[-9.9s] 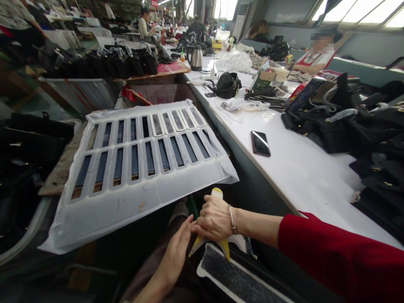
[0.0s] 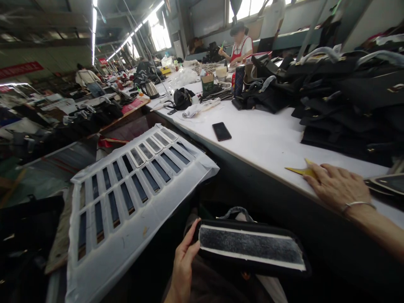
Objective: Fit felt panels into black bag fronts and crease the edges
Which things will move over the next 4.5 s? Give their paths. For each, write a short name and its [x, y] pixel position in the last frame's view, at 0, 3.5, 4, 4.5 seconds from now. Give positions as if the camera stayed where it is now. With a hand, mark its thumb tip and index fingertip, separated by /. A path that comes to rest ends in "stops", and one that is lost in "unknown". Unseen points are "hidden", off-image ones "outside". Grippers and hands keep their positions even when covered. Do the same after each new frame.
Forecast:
yellow forked creasing tool: [312, 174] [327, 178] stops
black handbag with wrapped handle: [251, 247] [241, 229] [238, 221] [242, 220]
black panel with four wrapped studs: hidden [245, 267] [243, 246] [244, 243]
right hand: [308, 175]/[312, 164] [313, 267]/[304, 269] [298, 239]/[305, 258] [299, 236]/[307, 260]

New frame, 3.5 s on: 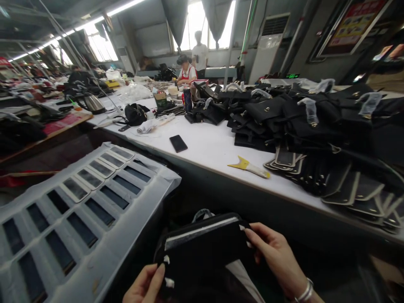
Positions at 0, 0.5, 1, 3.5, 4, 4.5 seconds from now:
black handbag with wrapped handle: [199, 226] [197, 219] [199, 218] [196, 219] [199, 216] [199, 221]
black panel with four wrapped studs: [205, 257] [203, 240] [204, 237] [203, 234] [204, 232] [203, 237]
right hand: [243, 230]/[242, 235] [236, 215]/[244, 228] [237, 213]/[245, 229] [236, 214]/[244, 227] [237, 214]/[240, 220] [237, 218]/[238, 210]

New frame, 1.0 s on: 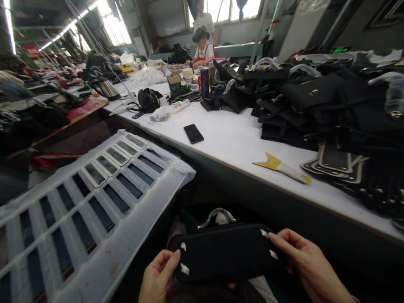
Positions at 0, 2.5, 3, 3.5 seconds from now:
black panel with four wrapped studs: [226, 253] [223, 246] [225, 244] [225, 252]
right hand: [271, 230]/[279, 250] [267, 229]/[277, 246] [268, 230]/[272, 235] [269, 234]/[268, 222]

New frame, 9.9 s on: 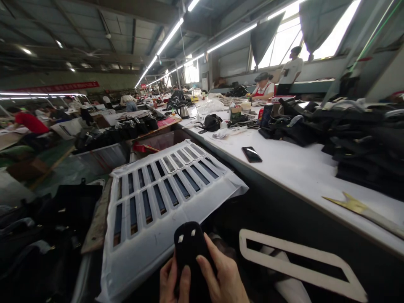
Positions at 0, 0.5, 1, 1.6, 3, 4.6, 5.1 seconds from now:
black handbag with wrapped handle: [192, 269] [197, 273] [196, 282] [205, 279] [217, 278] [199, 290] [177, 283]
black panel with four wrapped studs: [191, 259] [197, 261] [201, 271] [204, 274] hidden [192, 286] [177, 274]
right hand: [200, 256]/[199, 231] [206, 251]/[201, 263] [212, 264]/[211, 236] [211, 253]/[210, 224] [232, 288]/[225, 266] outside/[215, 273] [226, 253]/[220, 241]

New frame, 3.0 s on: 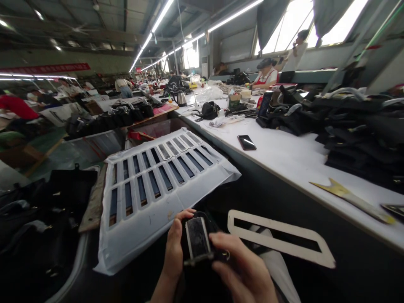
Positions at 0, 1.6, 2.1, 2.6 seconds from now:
black handbag with wrapped handle: [202, 248] [186, 259] [166, 253] [167, 258]
black panel with four wrapped studs: hidden [180, 256] [166, 246] [171, 253]
left hand: [176, 220]/[190, 220] [162, 223]/[162, 219] unknown
right hand: [215, 256]/[210, 239] [202, 278]/[203, 246] [212, 228]/[208, 219] [175, 264]/[176, 247]

